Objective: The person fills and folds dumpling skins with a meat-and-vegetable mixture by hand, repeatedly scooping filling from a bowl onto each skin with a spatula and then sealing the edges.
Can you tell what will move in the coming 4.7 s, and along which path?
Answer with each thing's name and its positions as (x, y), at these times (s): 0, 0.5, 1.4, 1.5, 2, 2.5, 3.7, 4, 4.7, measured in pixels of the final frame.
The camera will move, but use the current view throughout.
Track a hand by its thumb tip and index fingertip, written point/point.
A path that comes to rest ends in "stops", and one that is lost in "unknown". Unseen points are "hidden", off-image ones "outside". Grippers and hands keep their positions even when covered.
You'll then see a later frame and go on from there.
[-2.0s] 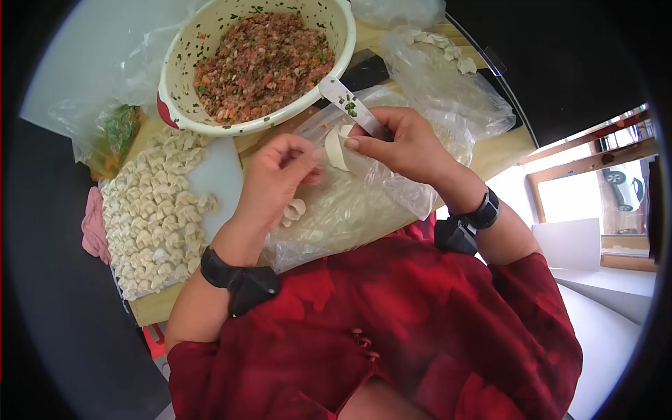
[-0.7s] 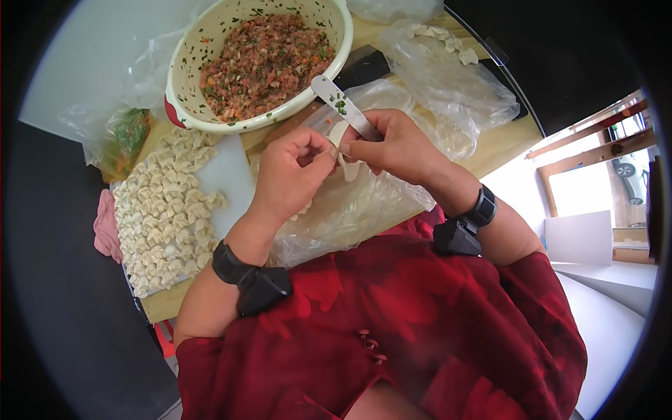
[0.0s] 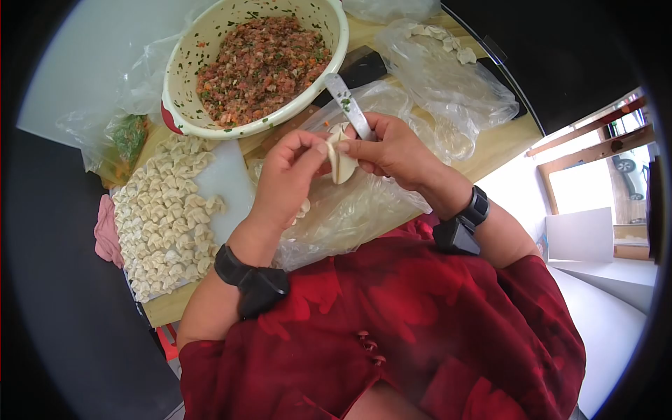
metal filling spatula: (351, 108) (372, 97) (288, 86) (289, 88) (287, 91) (271, 105) (234, 106) (241, 97) (242, 95)
round white dumpling skin: (333, 156) (307, 163) (272, 154) (273, 155) (267, 156) (264, 155) (228, 113) (226, 115) (232, 119)
round white dumpling skin: (344, 156) (358, 153) (369, 142) stops
left hand: (322, 145)/(328, 146) (294, 148)/(304, 140) (250, 143)/(268, 132) (248, 141)/(267, 132) (240, 145)/(261, 133) (231, 147)/(252, 131) (193, 115)/(215, 98) (191, 117)/(214, 100) (194, 112)/(222, 97)
right hand: (339, 145)/(344, 140) (363, 133)/(368, 132) (309, 62)/(307, 65) (306, 69)/(302, 71) (296, 78)/(296, 77) (296, 96)/(297, 94) (282, 97)/(251, 91) (291, 92)/(261, 83) (294, 84)/(260, 80)

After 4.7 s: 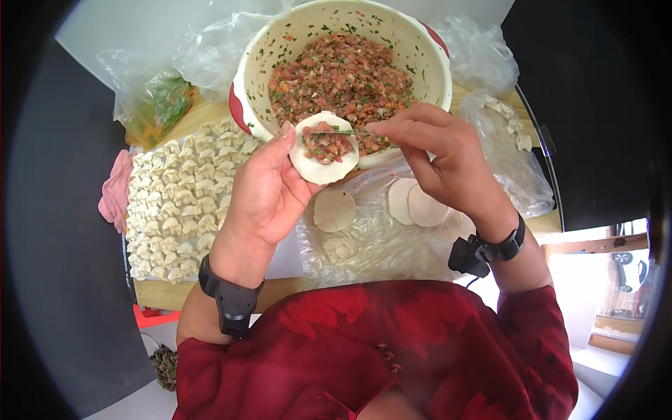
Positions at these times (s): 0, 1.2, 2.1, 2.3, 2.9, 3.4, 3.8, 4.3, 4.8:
metal filling spatula: (352, 132) (365, 111) (360, 172) (339, 186) (346, 105) (352, 124) (337, 155) (342, 143) (343, 137)
round white dumpling skin: (324, 148) (311, 137) (325, 146) (329, 149) (321, 142) (321, 163) (320, 170) (337, 162) (355, 162)
left hand: (287, 125)/(316, 117) (270, 124)/(300, 107) (281, 128)/(314, 114) (288, 132)/(325, 119) (315, 137)/(330, 124) (320, 161)/(328, 137) (318, 175)/(321, 157) (329, 168)/(327, 152) (344, 145)/(339, 134)
right hand: (407, 146)/(381, 129) (391, 142)/(386, 125) (384, 172)/(375, 151) (368, 176)/(356, 163) (345, 139)/(354, 122) (341, 159)/(341, 141) (341, 166)/(342, 150) (358, 163)/(365, 155) (377, 152)/(378, 143)

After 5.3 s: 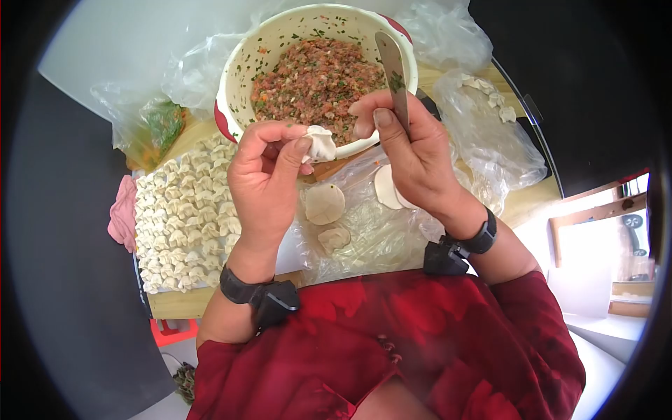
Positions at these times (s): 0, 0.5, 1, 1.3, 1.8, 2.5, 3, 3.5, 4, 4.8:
metal filling spatula: (396, 81) (357, 152) (489, 76) (468, 78) (484, 81) (428, 108) (395, 112) (368, 116) (347, 120) (337, 161)
round white dumpling skin: (319, 145) (379, 144) (496, 95) (475, 89) hidden hidden hidden hidden hidden hidden
round white dumpling skin: (413, 188) (413, 188) (413, 188) (413, 188) (413, 188) (419, 182) (314, 200) (327, 187) stops
left hand: (304, 140)/(300, 135) (334, 165)/(339, 137) (353, 209)/(361, 201) (352, 213)/(362, 203) (353, 207)/(360, 200) (412, 196)/(413, 190) (294, 186)/(308, 181) (301, 173)/(320, 167) (295, 172)/(314, 164) (288, 171)/(312, 163)
right hand: (373, 119)/(360, 114) (377, 155)/(374, 133) (491, 91)/(489, 87) (471, 90)/(470, 86) (481, 83)/(481, 76) (453, 127)/(435, 128) (370, 94)/(369, 94) (374, 110)/(370, 110) (359, 110)/(356, 107) (378, 163)/(367, 153)

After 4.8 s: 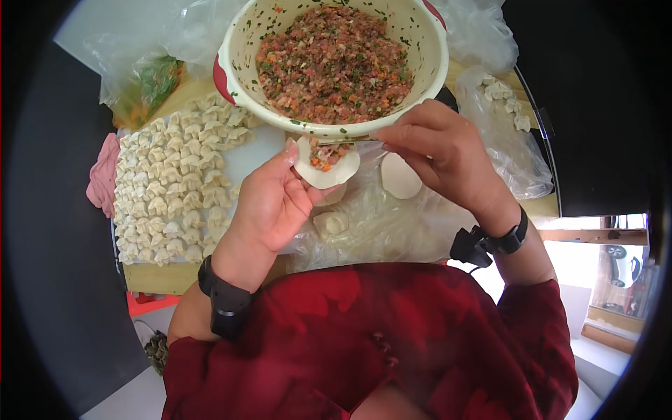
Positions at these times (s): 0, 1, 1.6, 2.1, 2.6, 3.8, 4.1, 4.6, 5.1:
metal filling spatula: (352, 140) (373, 161) (355, 70) (368, 87) (345, 112) (514, 90) (505, 90) (515, 95) (505, 150)
round white dumpling skin: (327, 163) (335, 154) (332, 147) (336, 136) (339, 132) (516, 112) (506, 110) hidden hidden
left hand: (291, 143)/(318, 137) (291, 135)/(333, 129) (329, 136)/(346, 122) (326, 139)/(330, 113) (334, 142)/(331, 127) (314, 193)/(329, 180) (276, 200)/(282, 186) (265, 208)/(273, 195) (240, 230)/(250, 218)
right hand: (399, 150)/(389, 137) (367, 176)/(371, 165) (345, 124)/(362, 120) (358, 144)/(370, 134) (358, 137)/(366, 132) (518, 109)/(518, 104) (506, 105)/(508, 101) (511, 106)/(512, 97) (489, 172)/(480, 168)

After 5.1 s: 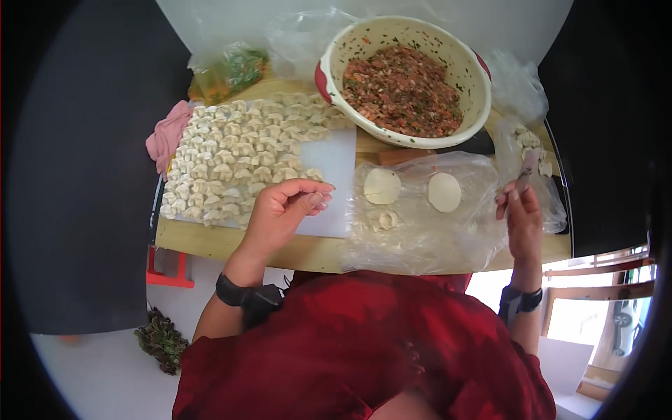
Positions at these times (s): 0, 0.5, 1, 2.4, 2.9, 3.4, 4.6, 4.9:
metal filling spatula: (526, 173) (494, 188) (493, 188) (500, 183) (491, 109) (493, 113) (494, 96) (489, 100)
cleaver with wooden handle: (446, 151) (446, 151) (446, 151) (446, 151) (446, 151) (446, 151) (418, 141) (417, 143)
left hand: (316, 196)/(326, 189) (261, 230)/(270, 222) (227, 248)/(235, 238) (268, 144)/(276, 124) (345, 91)/(353, 84) (355, 114)/(363, 114) (382, 161)/(372, 154) (381, 165)/(372, 157)
right hand: (513, 190)/(506, 187) (485, 204)/(479, 205) (483, 205)/(479, 206) (483, 196)/(485, 203) (470, 120)/(466, 122) (472, 125)/(468, 127) (471, 111)/(468, 110) (469, 116)/(465, 114)

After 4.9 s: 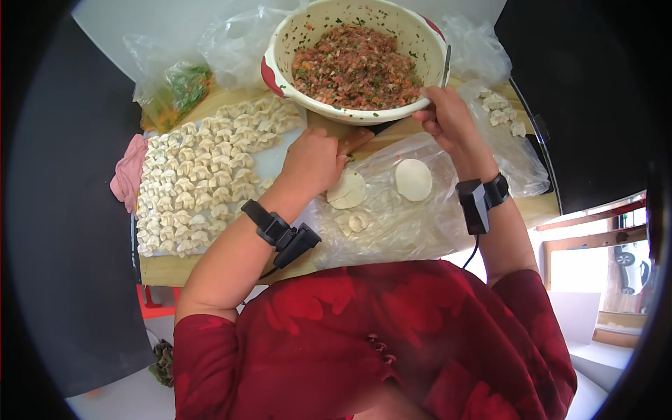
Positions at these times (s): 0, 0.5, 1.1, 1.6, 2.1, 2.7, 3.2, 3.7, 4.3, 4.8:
metal filling spatula: (446, 68) (445, 82) (448, 90) (442, 81) (436, 73) (430, 70) (426, 74) (431, 85) (478, 149) (465, 155)
cream bowl of meat filling with red handles: (355, 61) (356, 68) (358, 75) (361, 60) (356, 46) stops
cleaver with wooden handle: (376, 128) (377, 139) (379, 146) (377, 144) (372, 125) stops
left hand: (341, 160)/(330, 153) (337, 167)/(328, 154) (339, 175)/(331, 154) (340, 170)/(336, 151) (339, 156)/(339, 140) (335, 158)/(337, 138) (338, 159)/(335, 135) (313, 170)/(316, 143) (195, 254)/(193, 238) (177, 278)/(169, 262)
right hand: (426, 89)/(422, 88) (423, 96)/(417, 104) (421, 99)/(410, 110) (414, 120)/(407, 115) (397, 90)/(397, 90) (394, 82)/(387, 83) (392, 77)/(384, 86) (401, 92)/(392, 95) (459, 162)/(460, 176) (450, 170)/(454, 183)

